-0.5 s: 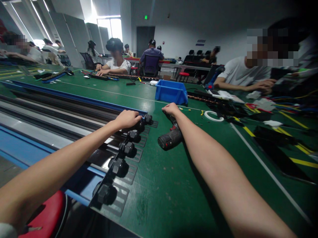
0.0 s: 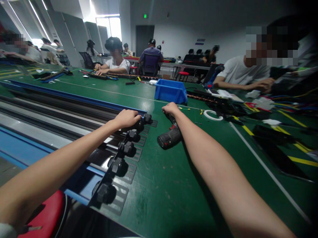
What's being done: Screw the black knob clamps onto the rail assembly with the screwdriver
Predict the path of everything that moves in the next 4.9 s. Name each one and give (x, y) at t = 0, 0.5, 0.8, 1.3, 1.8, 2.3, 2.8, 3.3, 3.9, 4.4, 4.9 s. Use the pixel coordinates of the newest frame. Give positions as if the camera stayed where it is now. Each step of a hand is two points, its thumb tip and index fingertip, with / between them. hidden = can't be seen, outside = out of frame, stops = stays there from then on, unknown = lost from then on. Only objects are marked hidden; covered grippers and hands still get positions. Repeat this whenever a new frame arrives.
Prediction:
black cordless screwdriver: (171, 136) (171, 136) (176, 140) (183, 144) (181, 137) (183, 135) (186, 134) (214, 121) (198, 139) (190, 132) (189, 134)
left hand: (142, 116)/(136, 119) (142, 116)/(136, 119) (142, 116)/(136, 119) (142, 116)/(136, 119) (142, 116)/(136, 119) (142, 116)/(136, 119) (142, 116)/(137, 120) (141, 116)/(137, 120) (142, 116)/(137, 120) (143, 113)/(137, 120) (148, 115)/(137, 122)
right hand: (163, 110)/(164, 112) (163, 111)/(163, 112) (159, 112)/(159, 114) (156, 108)/(157, 112) (183, 122)/(184, 126) (180, 136)/(187, 147) (188, 136)/(191, 148) (224, 128)/(215, 125) (210, 131)/(198, 132) (194, 124)/(188, 132) (192, 126)/(187, 133)

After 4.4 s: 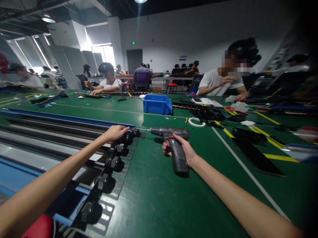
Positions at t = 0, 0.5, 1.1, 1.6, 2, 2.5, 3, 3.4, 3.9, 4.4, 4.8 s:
black cordless screwdriver: (174, 141) (174, 145) (172, 145) (171, 145) (170, 145) (168, 143) (167, 144) (167, 144) (168, 146) (170, 144) (168, 142)
left hand: (129, 129)/(124, 135) (133, 130)/(125, 137) (133, 130)/(123, 137) (133, 131)/(122, 136) (133, 130)/(123, 137) (133, 130)/(123, 136) (133, 130)/(123, 137) (133, 130)/(123, 137) (131, 128)/(123, 135) (119, 126)/(114, 133) (114, 126)/(109, 132)
right hand: (172, 135)/(167, 143) (170, 137)/(166, 144) (167, 137)/(164, 143) (167, 138)/(164, 144) (166, 138)/(163, 145) (164, 138)/(163, 144) (163, 138)/(162, 145) (163, 138)/(160, 145) (166, 137)/(161, 144) (174, 134)/(166, 137) (169, 141)/(171, 150)

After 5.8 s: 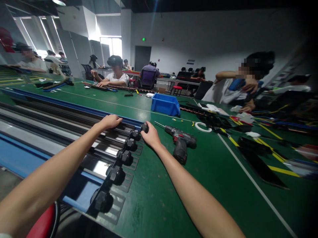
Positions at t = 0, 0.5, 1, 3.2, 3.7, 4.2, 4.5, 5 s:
right hand: (143, 131)/(145, 121) (143, 131)/(144, 122) (142, 131)/(143, 121) (132, 126)/(125, 117) (77, 217)/(79, 202) (81, 221)/(72, 203) stops

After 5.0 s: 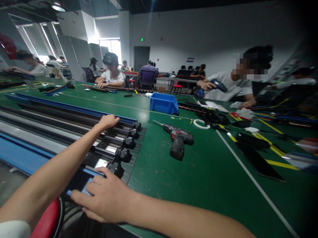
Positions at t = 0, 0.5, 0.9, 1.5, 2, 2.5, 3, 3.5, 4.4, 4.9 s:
right hand: (83, 210)/(75, 195) (80, 211)/(75, 194) (82, 211)/(77, 195) (78, 218)/(75, 196) (81, 210)/(88, 194) (143, 136)/(146, 135) (145, 131)/(147, 133) (154, 145)/(151, 135) (152, 143)/(154, 142) (152, 143)/(153, 142)

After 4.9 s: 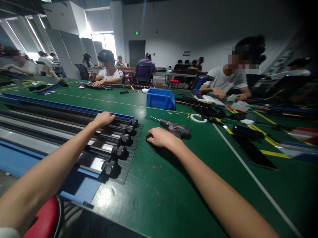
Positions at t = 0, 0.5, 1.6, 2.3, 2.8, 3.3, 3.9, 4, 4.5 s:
black knob clamp with slotted bracket: (150, 138) (161, 127) (190, 122) (200, 113) (165, 120) (156, 133) (156, 133) (156, 133) (158, 135)
right hand: (149, 139)/(150, 138) (159, 123)/(160, 121) (187, 123)/(189, 120) (197, 107)/(200, 108) (164, 118)/(166, 117) (154, 133)/(157, 129) (152, 135)/(157, 131) (151, 135)/(156, 127) (63, 228)/(83, 195)

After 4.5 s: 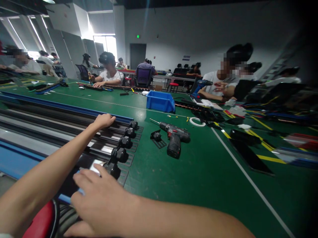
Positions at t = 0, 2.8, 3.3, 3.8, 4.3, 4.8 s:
long blue rail: (19, 161) (109, 101) (107, 106) (94, 105) stops
right hand: (61, 233)/(82, 199) (143, 119)/(145, 118) (140, 119)/(142, 120) stops

